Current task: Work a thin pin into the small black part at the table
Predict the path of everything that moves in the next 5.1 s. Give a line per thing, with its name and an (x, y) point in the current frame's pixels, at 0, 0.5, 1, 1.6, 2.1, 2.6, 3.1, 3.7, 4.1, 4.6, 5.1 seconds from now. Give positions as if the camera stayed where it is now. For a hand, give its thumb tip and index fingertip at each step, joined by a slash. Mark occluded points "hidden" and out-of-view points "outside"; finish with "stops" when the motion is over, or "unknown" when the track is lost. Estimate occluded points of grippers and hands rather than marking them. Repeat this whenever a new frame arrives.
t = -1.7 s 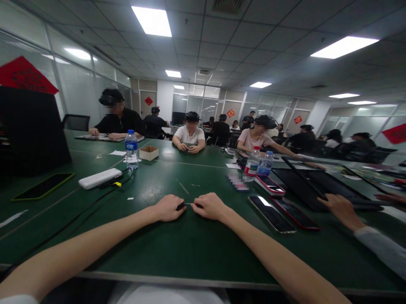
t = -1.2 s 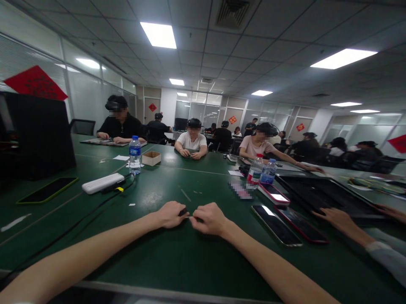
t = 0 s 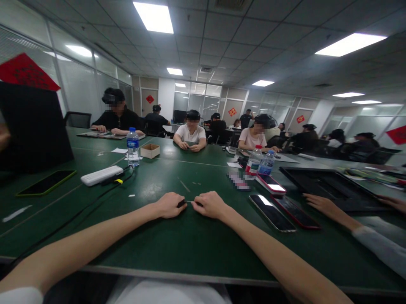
thin metal pin tool: (190, 201) (190, 203) (191, 203) (191, 201) (191, 202) (175, 226) (190, 202) stops
right hand: (193, 204)/(199, 205) (193, 204)/(199, 208) (195, 205)/(200, 207) (193, 204)/(200, 207) (194, 204)/(200, 206) (184, 220)/(190, 220) (195, 203)/(201, 205) (191, 204)/(197, 205) (192, 206)/(197, 207) stops

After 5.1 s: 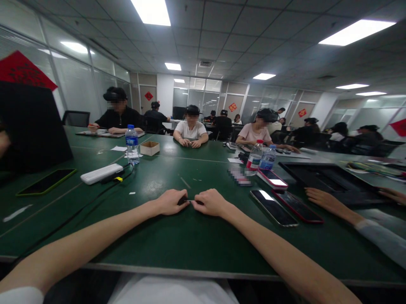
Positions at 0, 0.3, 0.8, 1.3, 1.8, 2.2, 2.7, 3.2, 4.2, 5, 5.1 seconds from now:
small black part: (183, 201) (183, 200) (183, 198) (183, 198) (182, 199) (183, 192) (180, 182) (178, 183) (180, 189) stops
thin metal pin tool: (191, 200) (191, 202) (191, 200) (191, 198) (191, 196) (193, 190) (192, 182) (191, 188) (190, 191) (189, 194) (189, 194)
left hand: (188, 203)/(186, 199) (189, 204)/(187, 199) (185, 204)/(187, 194) (188, 203)/(186, 197) (189, 203)/(183, 199) (189, 195)/(187, 192) (184, 186)/(186, 180) (182, 187)/(183, 181) (184, 193)/(185, 189) (184, 196)/(183, 192) (184, 196)/(182, 193)
right hand: (194, 203)/(199, 205) (193, 204)/(199, 205) (194, 202)/(199, 205) (194, 200)/(199, 203) (194, 198)/(199, 202) (197, 193)/(200, 197) (198, 187)/(195, 184) (195, 190)/(199, 192) (193, 193)/(201, 196) (191, 196)/(200, 200) (192, 196)/(200, 200)

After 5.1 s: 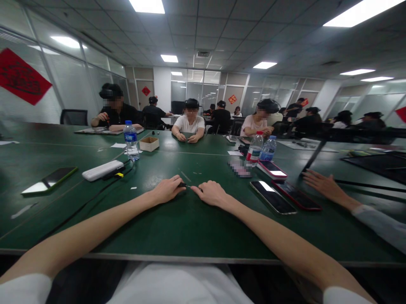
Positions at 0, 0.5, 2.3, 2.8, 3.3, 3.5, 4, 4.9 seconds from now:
small black part: (181, 185) (182, 187) hidden hidden hidden (140, 162) (173, 181) (175, 188)
left hand: (184, 189)/(183, 186) (185, 191)/(185, 187) (97, 178)/(94, 174) (115, 177)/(108, 174) unknown

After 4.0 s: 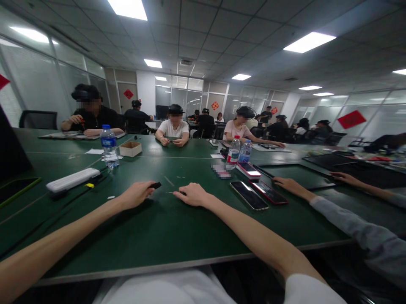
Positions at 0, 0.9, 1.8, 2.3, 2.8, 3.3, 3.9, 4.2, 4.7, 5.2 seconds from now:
small black part: (155, 186) (157, 193) (156, 196) (156, 197) (156, 200) (156, 200) (157, 199) (158, 198) (161, 196) (152, 189)
thin metal pin tool: (171, 193) (172, 193) (168, 194) (168, 196) (167, 199) (167, 199) (165, 197) (166, 194) (172, 184) (173, 188)
left hand: (154, 189)/(157, 186) (160, 197)/(159, 191) (162, 199)/(166, 192) (162, 201)/(166, 195) (161, 204)/(167, 198) (162, 204)/(165, 204) (163, 203)/(165, 200) (163, 202)/(165, 199) (159, 200)/(167, 191) (151, 192)/(154, 187)
right hand: (174, 194)/(181, 196) (174, 193)/(181, 195) (171, 195)/(178, 196) (170, 197)/(178, 196) (170, 200)/(178, 199) (170, 199)/(178, 199) (167, 198)/(175, 199) (168, 195)/(176, 197) (175, 186)/(182, 191) (175, 190)/(183, 193)

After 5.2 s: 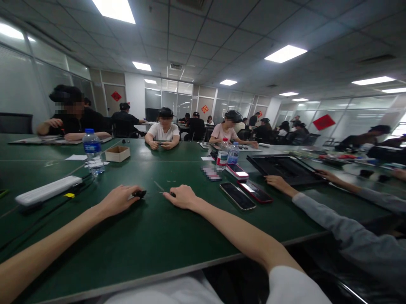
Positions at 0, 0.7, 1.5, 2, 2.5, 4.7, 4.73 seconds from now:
left hand: (138, 198)/(142, 192) (143, 203)/(144, 199) (142, 201)/(143, 196) (127, 187)/(126, 187) unknown

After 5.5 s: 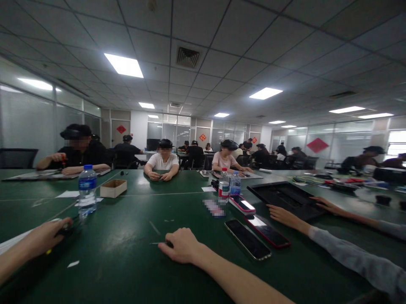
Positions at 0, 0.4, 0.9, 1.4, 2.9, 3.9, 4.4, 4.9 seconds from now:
small black part: hidden (76, 218) (136, 252) (134, 254) stops
thin metal pin tool: (156, 243) (156, 244) (156, 242) (151, 249) (147, 252) (148, 249) (146, 249) (115, 289)
right hand: (160, 245)/(170, 245) (161, 245)/(171, 246) (159, 245)/(169, 244) (156, 250)/(167, 248) (151, 255)/(164, 251) (150, 251)/(164, 250) (148, 254)/(164, 250) (131, 275)/(147, 267)

